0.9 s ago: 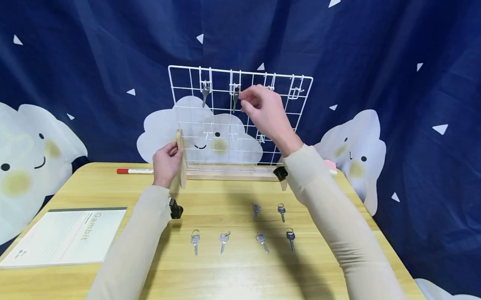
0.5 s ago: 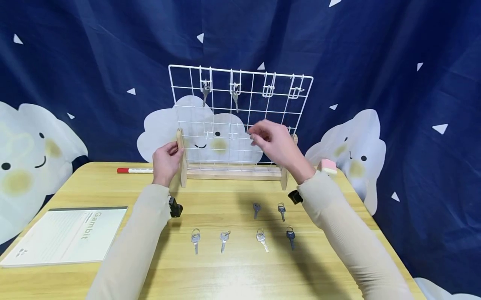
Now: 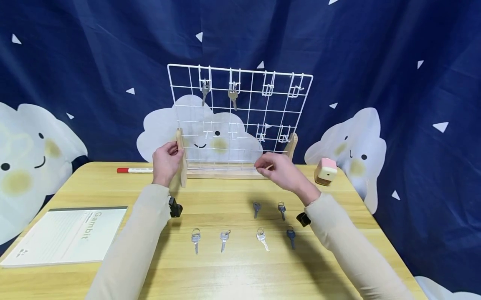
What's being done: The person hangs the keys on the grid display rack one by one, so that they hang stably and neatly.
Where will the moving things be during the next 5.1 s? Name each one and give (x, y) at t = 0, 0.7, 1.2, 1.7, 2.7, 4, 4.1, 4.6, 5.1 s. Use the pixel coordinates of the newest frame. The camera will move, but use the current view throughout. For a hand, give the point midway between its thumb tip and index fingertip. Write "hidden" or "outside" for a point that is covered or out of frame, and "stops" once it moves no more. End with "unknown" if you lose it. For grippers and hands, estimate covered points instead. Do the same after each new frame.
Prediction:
brass key on a ring: (256, 208) (256, 208) (257, 208) (256, 208) (257, 198) (261, 172) (261, 171) (262, 163) (264, 149)
right hand: (255, 169) (256, 193) (254, 201) (255, 202) (257, 193) (262, 166) (262, 165) (263, 155) (266, 141)

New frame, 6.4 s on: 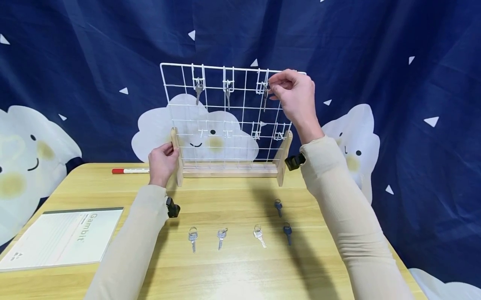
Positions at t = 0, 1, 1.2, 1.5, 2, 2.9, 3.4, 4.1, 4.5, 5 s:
right hand: (272, 81) (269, 107) (269, 123) (271, 147) (278, 173) (277, 199) (276, 203) (277, 203) (279, 197) (276, 192)

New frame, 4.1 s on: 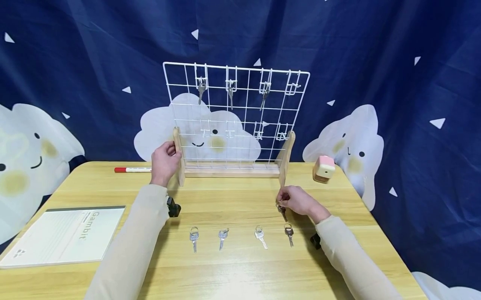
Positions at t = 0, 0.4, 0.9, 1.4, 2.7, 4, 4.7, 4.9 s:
metal key on a ring: (283, 210) (281, 205) (276, 199) (278, 188) (288, 164) (297, 105) (295, 98) (296, 98)
right hand: (279, 204) (281, 198) (278, 193) (279, 183) (290, 155) (301, 92) (301, 83) (300, 85)

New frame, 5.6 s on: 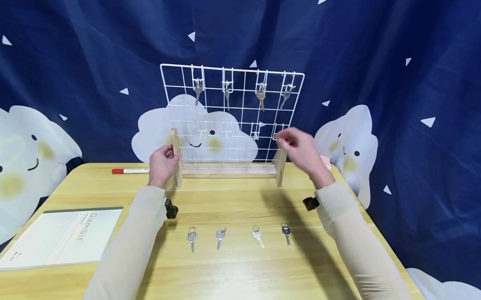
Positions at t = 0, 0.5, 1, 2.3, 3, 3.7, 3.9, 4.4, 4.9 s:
square-headed silver key on a ring: (192, 238) (192, 238) (192, 238) (193, 242) (198, 224) (204, 201) (204, 198) (204, 190) (203, 179)
right hand: (275, 139) (234, 190) (205, 218) (192, 234) (193, 217) (200, 197) (201, 192) (201, 183) (199, 170)

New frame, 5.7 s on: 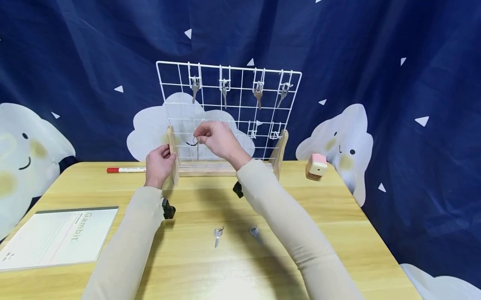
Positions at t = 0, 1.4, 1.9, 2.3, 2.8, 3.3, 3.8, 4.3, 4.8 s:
right hand: (193, 138) (207, 136) (217, 142) (220, 161) (223, 184) (222, 215) (220, 230) stops

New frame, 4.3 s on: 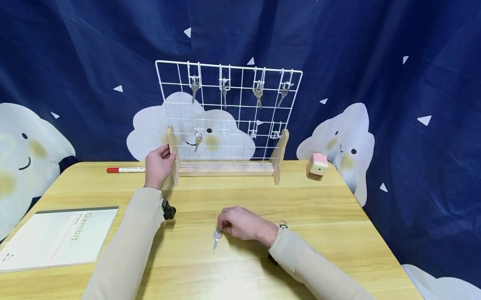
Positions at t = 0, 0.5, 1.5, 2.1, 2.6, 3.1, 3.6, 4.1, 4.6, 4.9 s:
round-headed silver key on a ring: (217, 238) (218, 240) (220, 224) (225, 204) (226, 184) (227, 168) (224, 150) (225, 143) stops
right hand: (220, 232) (220, 233) (219, 217) (223, 199) (225, 178) (226, 159) (224, 142) (225, 135) (227, 136) (232, 141)

